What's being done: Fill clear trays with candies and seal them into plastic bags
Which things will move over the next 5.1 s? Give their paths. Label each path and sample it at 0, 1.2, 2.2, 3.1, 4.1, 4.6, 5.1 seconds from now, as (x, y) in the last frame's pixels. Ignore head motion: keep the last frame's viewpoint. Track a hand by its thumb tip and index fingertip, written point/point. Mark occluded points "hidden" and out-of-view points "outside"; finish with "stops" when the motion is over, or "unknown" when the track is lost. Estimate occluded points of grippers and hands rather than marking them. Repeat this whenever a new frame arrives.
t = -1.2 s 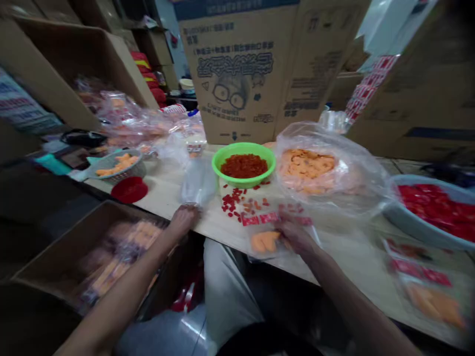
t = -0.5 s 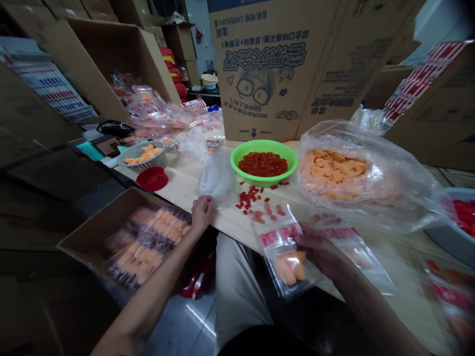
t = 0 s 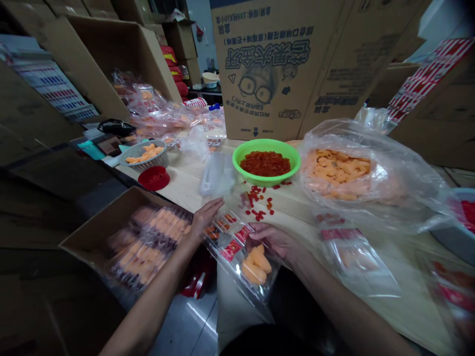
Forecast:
clear tray filled with candies: (241, 252) (267, 236) (319, 245) (428, 316) (341, 302) (340, 293) (327, 273)
clear plastic bag: (230, 203) (243, 206) (274, 202) (314, 246) (316, 239) (305, 227) (308, 217)
left hand: (220, 217)/(226, 206) (221, 215)/(230, 196) (286, 200)/(278, 212) (294, 248)/(305, 249) (293, 250)/(318, 241) (290, 243)/(317, 233) (290, 257)/(327, 251)
right hand: (251, 240)/(249, 236) (277, 232)/(279, 228) (329, 230)/(328, 232) (456, 307)/(442, 299) (352, 285)/(346, 283) (351, 272)/(352, 275) (336, 251)/(330, 247)

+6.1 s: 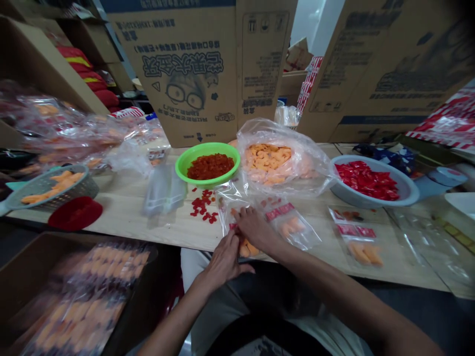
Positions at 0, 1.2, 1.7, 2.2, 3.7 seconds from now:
clear tray filled with candies: (241, 229) (245, 217) (249, 219) (259, 221) (269, 215)
clear plastic bag: (237, 213) (245, 208) (249, 214) (259, 221) (269, 215)
left hand: (254, 271)/(246, 238) (243, 246)/(239, 230) (245, 249)/(255, 236) (253, 253)/(237, 222) (243, 230)/(244, 218)
right hand: (244, 223)/(240, 219) (246, 246)/(239, 239) (262, 258)/(248, 250) (274, 225)/(277, 230) (284, 230)/(284, 217)

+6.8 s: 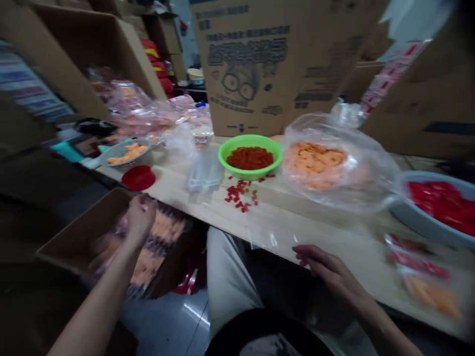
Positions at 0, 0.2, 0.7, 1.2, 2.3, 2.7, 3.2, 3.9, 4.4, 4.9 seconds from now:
clear tray filled with candies: (423, 277) (423, 277) (411, 257) (374, 253) (378, 290) (372, 305) (319, 300) (320, 305) (322, 280) (321, 270)
clear plastic bag: (272, 229) (272, 229) (272, 229) (272, 229) (274, 221) (273, 221) (279, 226) (280, 228) (281, 212) (284, 220)
left hand: (158, 203)/(154, 200) (253, 244)/(251, 226) (310, 250)/(312, 245) (351, 273)/(367, 259) (300, 251)/(306, 247) (295, 236)/(299, 232) (285, 238)/(289, 241) (279, 228)/(300, 225) (285, 237)/(310, 226) (277, 237)/(308, 223)
right hand: (302, 255)/(290, 249) (329, 256)/(316, 248) (443, 269)/(451, 268) (379, 249)/(377, 248) (398, 276)/(378, 263) (389, 286)/(368, 274) (326, 275)/(328, 287) (327, 270)/(329, 283) (330, 259)/(333, 270) (332, 256)/(334, 263)

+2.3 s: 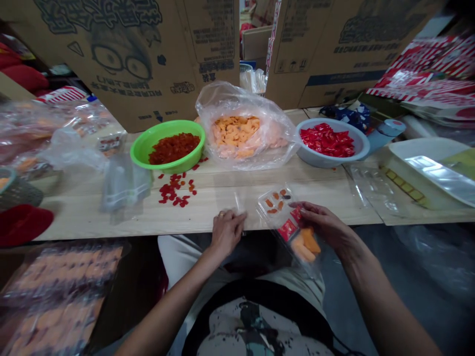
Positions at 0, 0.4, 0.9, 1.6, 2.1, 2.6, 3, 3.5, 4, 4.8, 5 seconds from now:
clear tray filled with candies: (292, 227) (287, 242) (255, 258) (246, 266) (253, 241) (255, 232) (255, 228) (249, 229) (244, 218) (237, 227) (231, 208)
clear plastic bag: (230, 203) (228, 203) (234, 205) (234, 207) (230, 193) (236, 199) (225, 205) (233, 201) (231, 202) (234, 210) (232, 200)
left hand: (241, 223)/(246, 217) (234, 212)/(238, 207) (223, 219)/(228, 220) (213, 213)/(227, 203) (217, 221)/(229, 203) (215, 222)/(231, 199) (213, 224)/(230, 202) (221, 226)/(232, 205) (251, 247)/(239, 203) (238, 258)/(239, 213) (233, 240)/(230, 205)
right hand: (298, 212)/(291, 206) (292, 223)/(284, 219) (255, 236)/(261, 243) (245, 236)/(253, 244) (254, 222)/(260, 229) (260, 217)/(263, 221) (255, 212)/(261, 217) (254, 207)/(256, 212) (252, 206)/(248, 195) (240, 211)/(236, 205) (244, 202)/(235, 190)

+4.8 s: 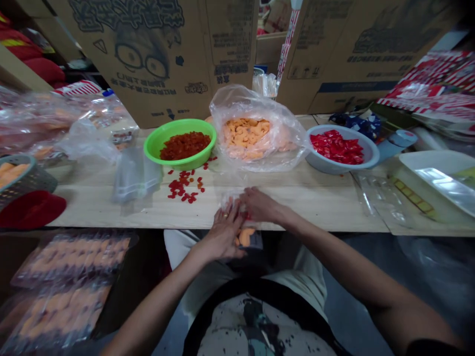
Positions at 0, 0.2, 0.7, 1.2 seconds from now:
clear tray filled with candies: (243, 225) (238, 207) (234, 199) (231, 198)
clear plastic bag: (237, 210) (237, 200) (232, 191) (231, 194)
left hand: (243, 256)/(246, 212) (239, 238)/(237, 204) (237, 222)/(234, 216) (228, 224)/(232, 213)
right hand: (247, 210)/(243, 204) (251, 202)/(243, 190) (230, 191)/(228, 189) (238, 235)/(229, 231)

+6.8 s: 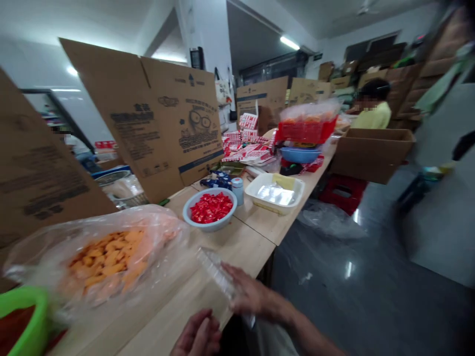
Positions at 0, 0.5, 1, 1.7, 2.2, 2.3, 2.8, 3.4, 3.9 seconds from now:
empty clear plastic tray: (225, 283) (164, 349) (173, 318) outside outside outside outside (231, 261) (230, 265)
empty clear plastic tray: hidden hidden hidden hidden hidden hidden hidden (196, 309) (185, 316)
right hand: (226, 304)/(221, 261) outside/(161, 328) outside/(172, 302) outside/(164, 324) outside/(145, 343) outside outside/(155, 340) (232, 281)/(234, 256) (224, 283)/(225, 261)

